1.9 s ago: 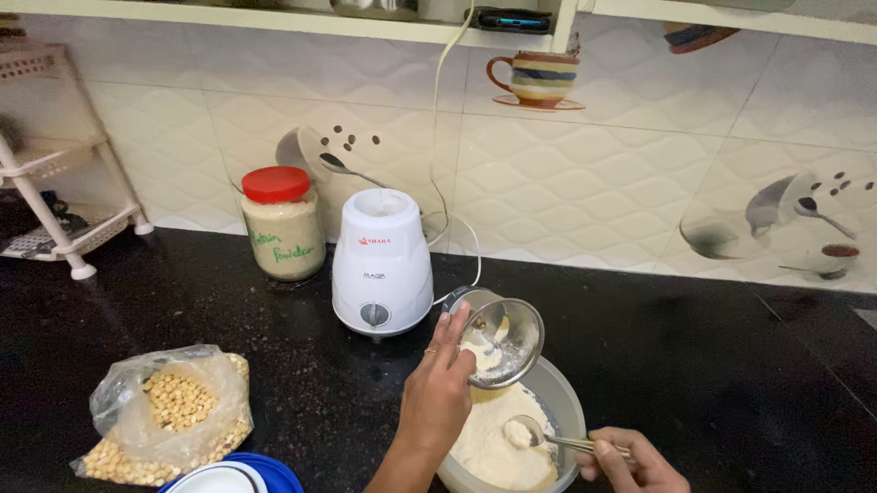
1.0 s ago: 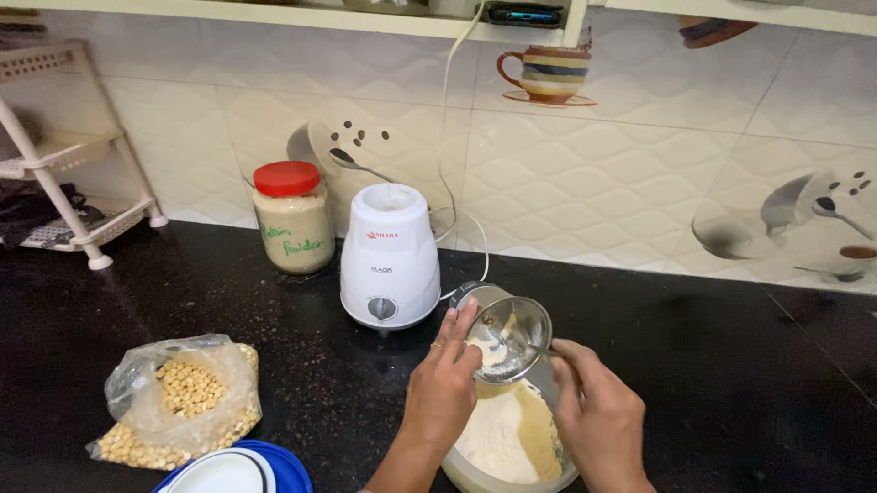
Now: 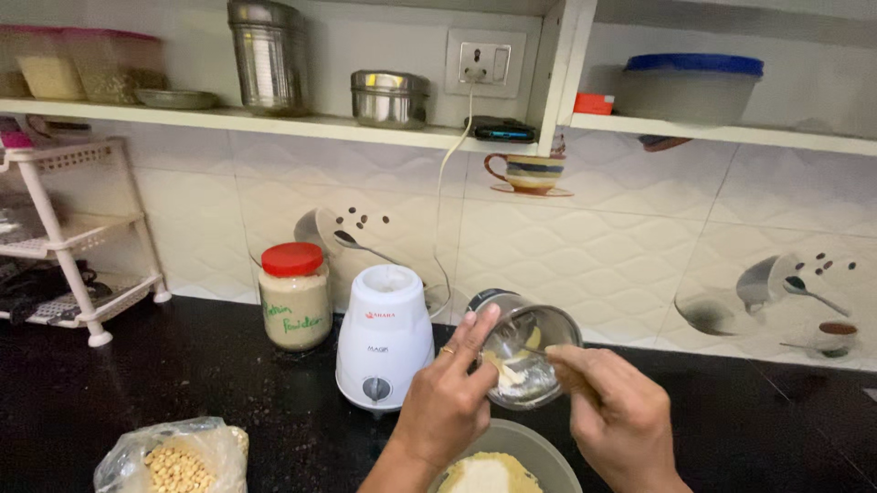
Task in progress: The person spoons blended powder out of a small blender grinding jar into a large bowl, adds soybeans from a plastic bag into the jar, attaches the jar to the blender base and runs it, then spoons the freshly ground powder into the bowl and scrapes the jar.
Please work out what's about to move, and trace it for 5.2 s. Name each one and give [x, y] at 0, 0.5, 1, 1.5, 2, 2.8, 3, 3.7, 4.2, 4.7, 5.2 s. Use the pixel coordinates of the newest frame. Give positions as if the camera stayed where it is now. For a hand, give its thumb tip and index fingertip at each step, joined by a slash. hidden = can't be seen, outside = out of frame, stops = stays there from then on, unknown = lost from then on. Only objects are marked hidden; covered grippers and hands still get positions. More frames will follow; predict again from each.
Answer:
small steel grinding jar: [528, 351] [521, 338] [529, 344] [530, 330] [530, 327] [529, 329] [528, 334] [529, 323] [539, 327] [545, 327] [543, 319]
steel spoon: [534, 352] [560, 351] [545, 343] [553, 343] [558, 347] [557, 345] [553, 344] [553, 354] [563, 356] [549, 362] [558, 356]
left hand: [473, 380]/[480, 374] [470, 371]/[477, 367] [477, 373]/[485, 368] [475, 360]/[477, 356] [476, 357]/[478, 355] [474, 358]/[476, 354] [484, 363]/[482, 353] [497, 353]/[487, 350] [506, 364]/[501, 357] [511, 371]/[505, 361] [508, 363]/[499, 355]
right hand: [572, 376]/[561, 349] [596, 370]/[588, 352] [590, 380]/[561, 350] [596, 354]/[585, 336] [583, 361]/[575, 342] [598, 362]/[585, 340] [596, 365]/[579, 343] [590, 378]/[576, 357] [598, 379]/[585, 360] [586, 383]/[576, 362] [596, 379]/[582, 358]

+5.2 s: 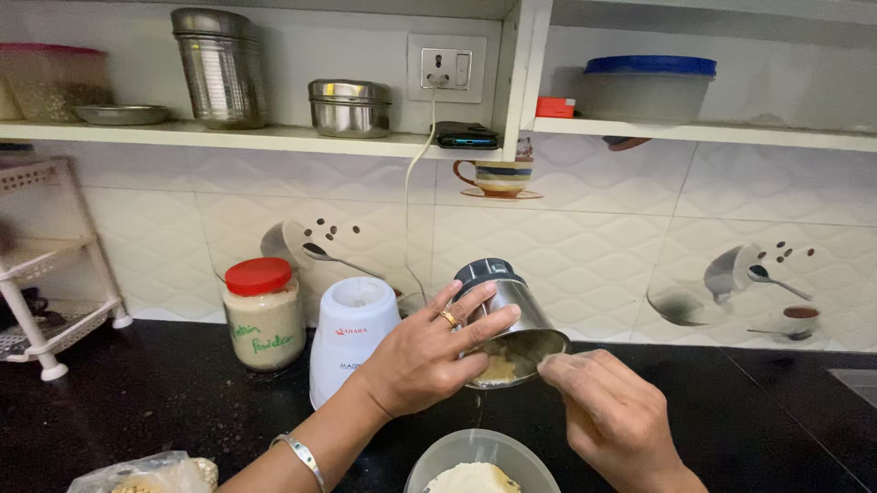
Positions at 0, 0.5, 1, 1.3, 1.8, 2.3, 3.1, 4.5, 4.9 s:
small steel grinding jar: [510, 325] [516, 322] [513, 318] [516, 316] [515, 319] [512, 321] [511, 326] [482, 385] [482, 374]
steel spoon: [526, 362] [523, 366] [536, 367] [542, 358] [544, 367] [551, 384] [547, 395] [525, 393] [521, 399]
left hand: [476, 371]/[468, 363] [480, 370]/[473, 363] [479, 366]/[470, 358] [476, 366]/[468, 361] [481, 369]/[491, 347] [483, 370]/[484, 362] [486, 373]/[486, 362] [437, 428]/[441, 413] [445, 420]/[442, 408]
right hand: [565, 382]/[550, 363] [558, 388]/[548, 370] [575, 397]/[558, 370] [584, 384]/[572, 360] [586, 396]/[568, 373] [595, 407]/[572, 381] [603, 420]/[567, 390] [571, 420]/[540, 387] [552, 406]/[539, 387]

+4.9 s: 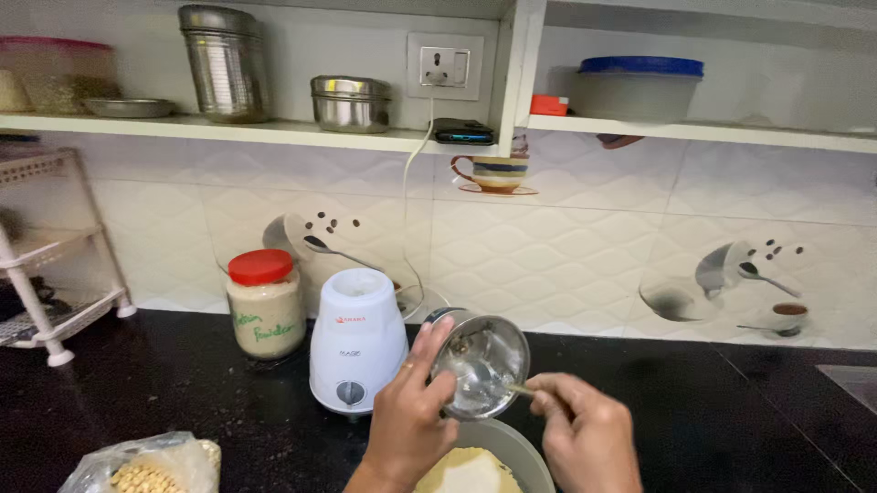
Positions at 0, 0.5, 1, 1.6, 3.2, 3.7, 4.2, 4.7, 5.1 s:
small steel grinding jar: [478, 363] [479, 352] [504, 321] [505, 323] [303, 491] outside stops
steel spoon: [515, 388] [519, 369] [546, 365] [527, 419] outside hidden hidden hidden hidden
left hand: [442, 406]/[440, 395] [443, 381]/[443, 381] [480, 373]/[465, 373] [479, 372]/[473, 367] outside outside outside outside/[146, 484] outside
right hand: [545, 395]/[533, 376] [566, 394]/[533, 362] [583, 398]/[559, 362] [590, 449]/[564, 428] outside unknown

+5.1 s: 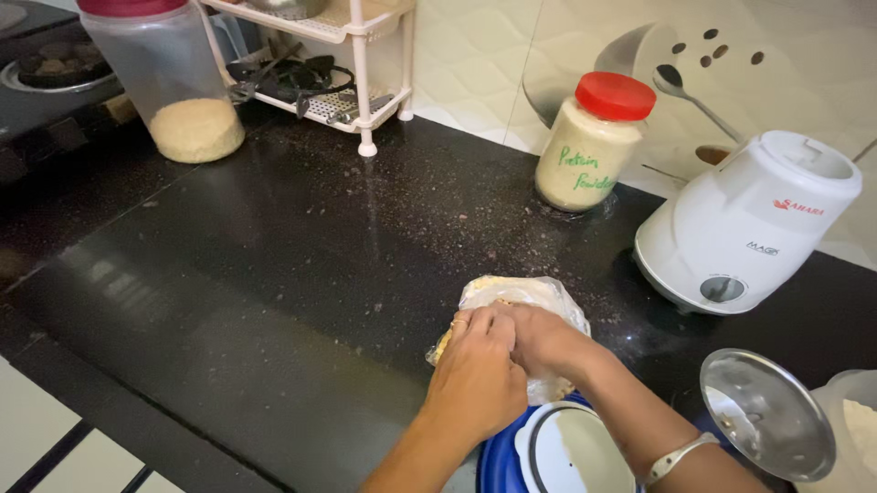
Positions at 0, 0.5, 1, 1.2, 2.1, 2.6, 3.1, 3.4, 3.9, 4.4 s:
white grinding jar lid: [575, 455] [575, 455] [575, 455] [575, 455] [575, 455] [575, 455] [575, 455] [575, 455] [575, 455] outside
left hand: [506, 366]/[507, 333] [514, 349]/[519, 305] [660, 376]/[663, 348] [729, 405]/[731, 380] [516, 308]/[474, 263] [515, 310]/[479, 277] [544, 296]/[542, 264] [675, 322]/[668, 292] [729, 398]/[725, 363] [618, 425]/[612, 400]
right hand: [501, 351]/[487, 321] [499, 296]/[501, 310] [689, 289]/[682, 324] [763, 316]/[755, 337] [498, 334]/[495, 314] [495, 302]/[485, 305] [535, 274]/[521, 281] [710, 283]/[696, 320] [722, 387]/[721, 374] [646, 409]/[639, 406]

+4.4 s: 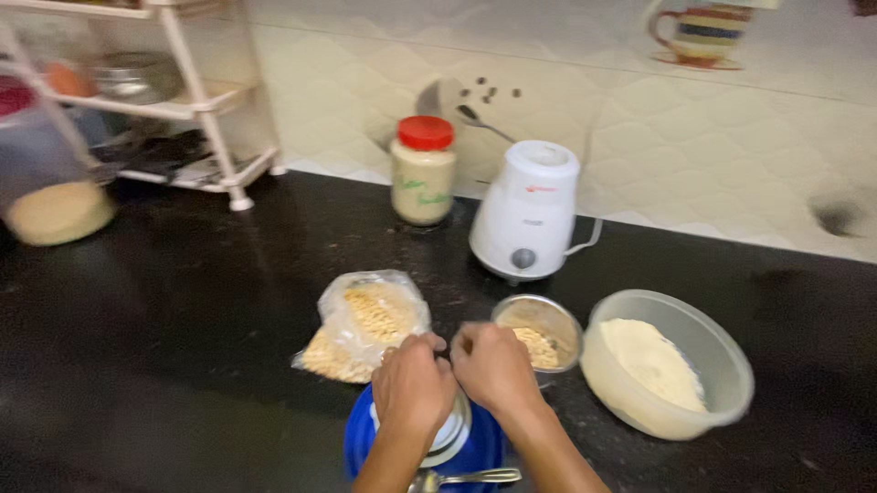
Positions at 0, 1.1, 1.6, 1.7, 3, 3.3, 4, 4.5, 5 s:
small steel grinding jar: [537, 338] [537, 338] [537, 338] [533, 346] [573, 119] [564, 120] [560, 131] [544, 124] [562, 135]
white grinding jar lid: [441, 422] [566, 264] [544, 316] [535, 317] [606, 56] [588, 69] [582, 80] stops
left hand: [440, 362]/[440, 347] [526, 281]/[529, 253] [564, 374]/[565, 291] [564, 381]/[564, 296] [613, 108]/[593, 57] [577, 127]/[601, 81] [586, 123]/[596, 101] [596, 105]/[571, 78] [591, 117]/[590, 84]
right hand: [461, 346]/[461, 347] [581, 290]/[570, 256] [564, 338]/[562, 333] [560, 338]/[565, 333] [537, 254]/[543, 255] [515, 271]/[528, 273] [515, 263]/[535, 267] [523, 259]/[535, 265] [522, 253]/[532, 262]

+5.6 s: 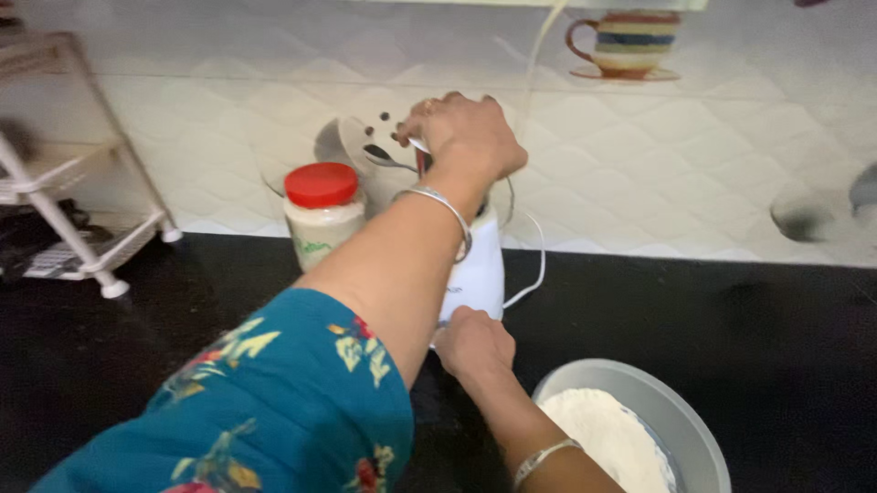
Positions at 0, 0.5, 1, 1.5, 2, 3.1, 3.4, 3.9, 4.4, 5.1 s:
small steel grinding jar: [452, 182] [446, 176] [451, 183] [450, 190] [473, 193] [471, 186] stops
left hand: [495, 157]/[472, 122] [501, 151]/[469, 109] [503, 175]/[492, 138] [490, 173]/[494, 134] [474, 178]/[489, 126] [480, 178]/[488, 126] [476, 178]/[488, 125] [469, 182]/[486, 122] stops
right hand: [440, 332]/[458, 330] [440, 326]/[454, 330] [445, 336]/[455, 333] [444, 334]/[456, 333] [441, 333]/[458, 341] [458, 327]/[448, 348] stops

